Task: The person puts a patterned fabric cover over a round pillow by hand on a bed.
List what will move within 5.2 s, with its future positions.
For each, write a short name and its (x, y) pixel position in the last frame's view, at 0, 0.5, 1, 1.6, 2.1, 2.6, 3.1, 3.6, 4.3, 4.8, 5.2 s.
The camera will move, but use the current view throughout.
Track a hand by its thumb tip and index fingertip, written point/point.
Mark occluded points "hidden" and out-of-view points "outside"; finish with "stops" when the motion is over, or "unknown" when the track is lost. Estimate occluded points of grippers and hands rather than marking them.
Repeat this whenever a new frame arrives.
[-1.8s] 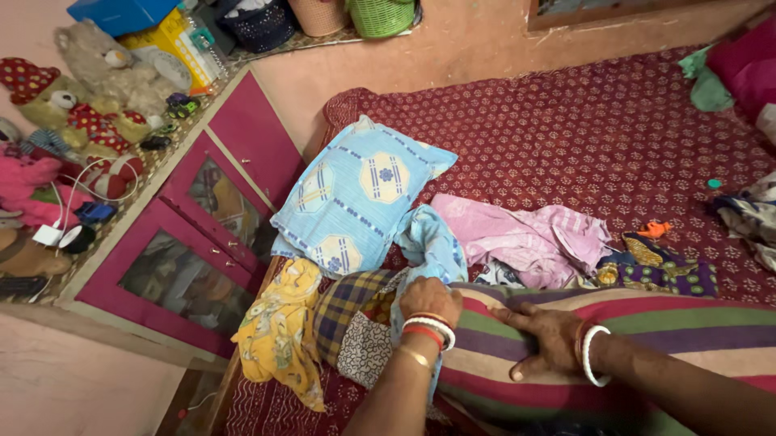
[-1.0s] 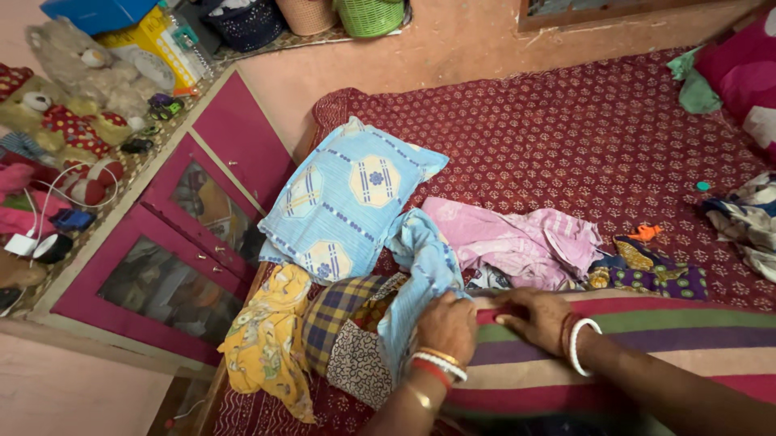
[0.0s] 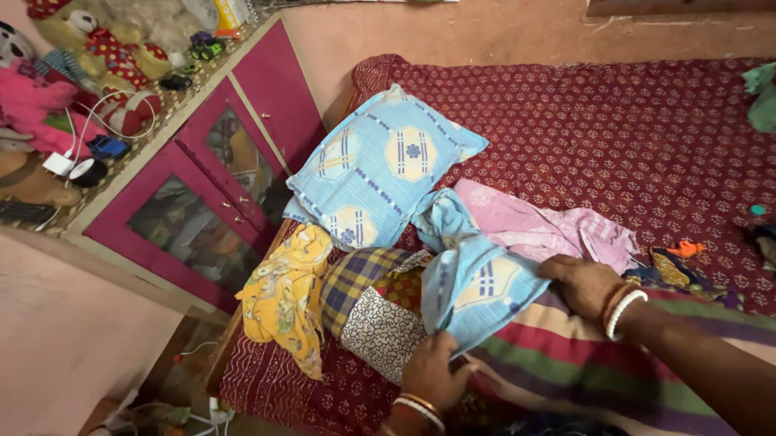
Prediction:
striped bolster pillow: (618, 361) (627, 355) (627, 346) (632, 346) (652, 344) (650, 337) (672, 345) (687, 365) (682, 364) (696, 355) (701, 360)
light blue patterned fabric cover: (473, 276) (464, 280) (465, 285) (469, 281) (489, 263) (476, 266) (478, 272) (465, 277) (468, 278) (481, 267) (485, 272)
left hand: (479, 367)/(457, 345) (486, 377)/(470, 375) (453, 383)/(441, 366) (451, 366)/(452, 362) (520, 354)/(511, 362) (522, 322)/(504, 318) (547, 338)/(542, 340) (506, 289)/(510, 261) (499, 289)/(488, 293) (520, 287)/(488, 252) (525, 286)/(484, 268)
right hand: (561, 280)/(537, 271) (523, 367)/(486, 288) (517, 378)/(497, 283) (486, 347)/(505, 279) (556, 277)/(566, 252) (526, 316)/(531, 273) (533, 336)/(531, 279) (559, 334)/(546, 299) (705, 374)/(713, 300) (709, 371)/(720, 324) (712, 365)/(734, 326)

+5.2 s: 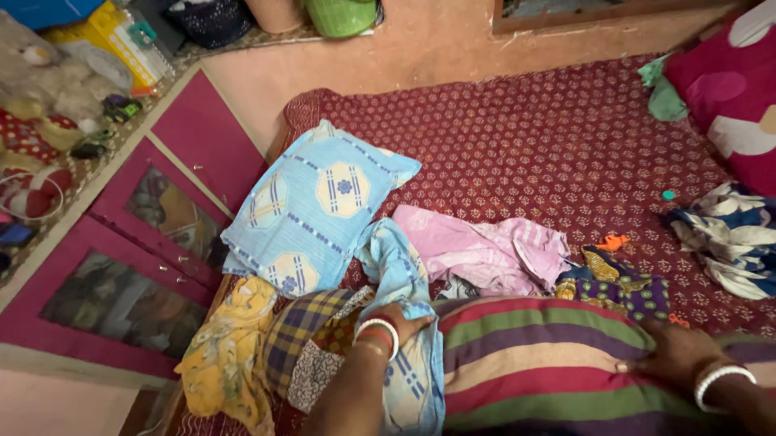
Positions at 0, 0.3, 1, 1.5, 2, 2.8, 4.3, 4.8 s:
striped bolster pillow: (606, 367) (610, 351) (541, 400) (497, 396) (502, 392) (485, 384) (517, 371) (545, 390)
light blue patterned fabric cover: (400, 309) (403, 306) (361, 319) (357, 319) (357, 339) (309, 348) (334, 336) (350, 335)
left hand: (436, 320)/(402, 303) (428, 277)/(405, 267) (391, 364)/(366, 333) (378, 369)/(344, 305) (321, 300)/(323, 303) (372, 346)/(368, 348) (365, 364)/(363, 360) (423, 313)/(416, 276)
right hand: (623, 367)/(640, 323) (679, 327)/(697, 302) (575, 344)/(595, 337) (399, 329)/(392, 316) (402, 353)/(365, 336) (394, 331)/(385, 316) (485, 295)/(493, 287) (589, 347)/(601, 343)

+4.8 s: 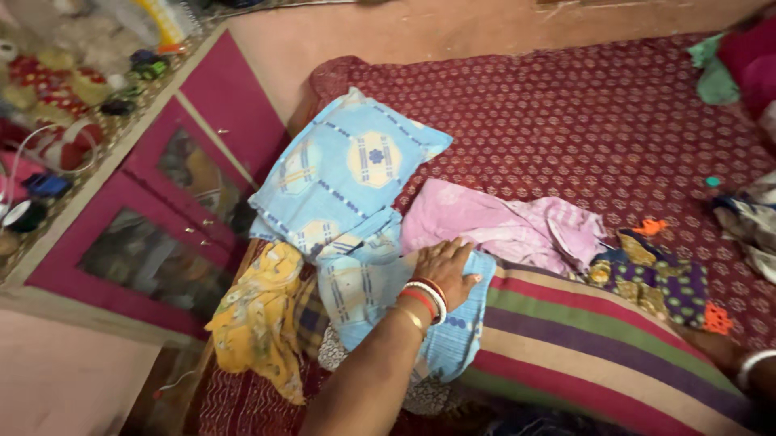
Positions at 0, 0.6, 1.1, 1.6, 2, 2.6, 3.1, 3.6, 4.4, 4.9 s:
striped bolster pillow: (594, 357) (631, 374) (681, 290) (622, 326) (605, 332) (596, 325) (590, 320) (593, 317) (602, 305) (618, 296)
light blue patterned fabric cover: (400, 297) (392, 292) (430, 241) (401, 284) (399, 295) (411, 300) (411, 302) (431, 299) (430, 290) (427, 291)
left hand: (476, 278)/(468, 241) (483, 277)/(461, 276) (495, 216)/(480, 217) (458, 335)/(437, 333) (460, 351)/(442, 342) (479, 319)/(472, 322) (465, 334)/(462, 328) (388, 307)/(384, 315) (459, 363)/(441, 350) (460, 340)/(445, 336)
right hand: (634, 319)/(644, 315) (655, 342)/(665, 342) (724, 303)/(749, 291) (642, 345)/(642, 301) (514, 295)/(503, 259) (483, 321)/(470, 296) (456, 294)/(471, 291) (505, 272)/(510, 271) (523, 247)/(515, 236) (494, 326)/(502, 318)

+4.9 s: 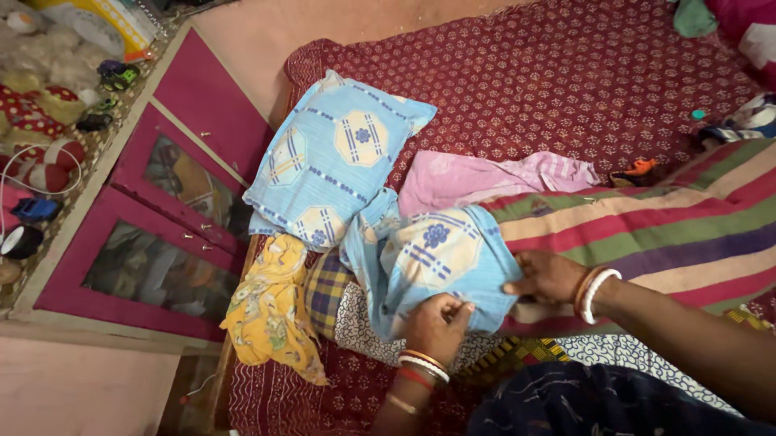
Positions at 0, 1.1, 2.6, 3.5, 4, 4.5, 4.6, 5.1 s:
striped bolster pillow: (624, 242) (608, 267) (665, 243) (630, 220) (638, 222) (638, 214) (646, 213) (645, 211)
light blue patterned fabric cover: (434, 264) (443, 301) (469, 261) (455, 246) (461, 245) (453, 242) (460, 239) (463, 239)
left hand: (472, 307)/(457, 304) (465, 298)/(443, 268) (523, 321)/(510, 323) (544, 299)/(538, 301) (515, 310)/(504, 311) (518, 303)/(505, 305) (522, 298)/(506, 299) (529, 292)/(526, 294)
right hand: (505, 289)/(512, 280) (471, 245)/(467, 239) (520, 213)/(529, 210) (530, 270)/(500, 259) (544, 248)/(523, 243) (541, 269)/(514, 269) (537, 271)/(515, 267) (563, 290)/(525, 243)

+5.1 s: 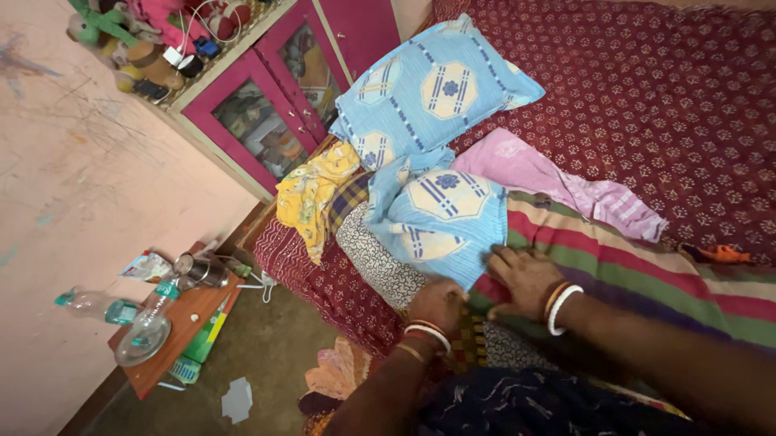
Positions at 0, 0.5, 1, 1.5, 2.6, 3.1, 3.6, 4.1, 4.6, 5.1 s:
striped bolster pillow: (618, 293) (622, 288) (617, 292) (609, 304) (615, 315) (606, 323) (625, 282) (586, 312) (575, 312) (587, 314)
light blue patterned fabric cover: (436, 218) (441, 227) (426, 237) (413, 246) (421, 255) (411, 263) (421, 197) (382, 235) (376, 247) (378, 238)
left hand: (462, 294)/(459, 294) (485, 333)/(492, 319) (465, 240)/(452, 206) (445, 286)/(431, 248) (456, 275)/(443, 216) (451, 310)/(432, 259) (454, 224)/(438, 186) (390, 299)/(389, 280) (401, 303)/(393, 284) (431, 264)/(421, 267)
right hand: (491, 311)/(490, 254) (506, 282)/(493, 270) (483, 332)/(470, 307) (509, 229)/(506, 201) (540, 247)/(533, 228) (591, 297)/(610, 267) (658, 262)/(711, 248) (572, 341)/(596, 331) (474, 313)/(456, 259) (477, 316)/(459, 267)

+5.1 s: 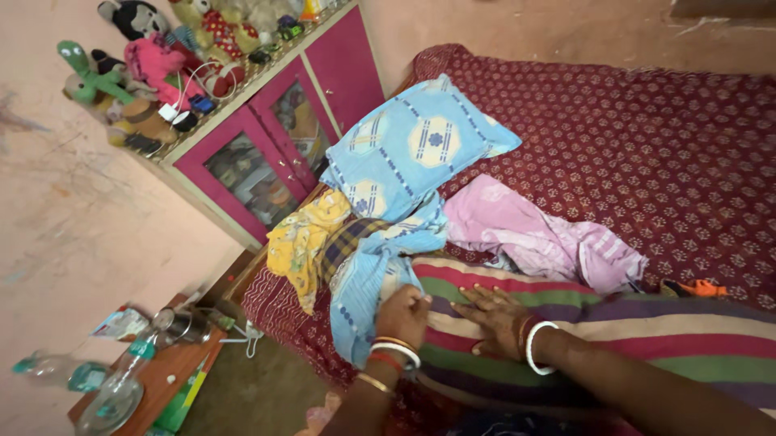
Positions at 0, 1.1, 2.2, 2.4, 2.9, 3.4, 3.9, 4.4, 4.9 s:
striped bolster pillow: (582, 345) (584, 341) (509, 337) (521, 340) (513, 333) (518, 334) (533, 338) (522, 332) (521, 326)
light blue patterned fabric cover: (376, 279) (385, 292) (403, 304) (403, 289) (406, 274) (392, 266) (399, 268) (381, 265) (387, 259)
left hand: (429, 302)/(419, 306) (450, 369)/(434, 315) (376, 255)/(362, 245) (326, 235)/(328, 232) (362, 286)/(348, 270) (375, 276)/(355, 251) (372, 278)/(365, 278) (374, 284)/(366, 286) (371, 272)/(373, 266)
right hand: (476, 354)/(455, 304) (461, 307)/(466, 299) (453, 276)/(455, 276) (498, 269)/(501, 271) (487, 253)/(507, 260) (455, 291)/(466, 270) (481, 286)/(492, 280) (448, 286)/(451, 278) (420, 317)/(413, 305)

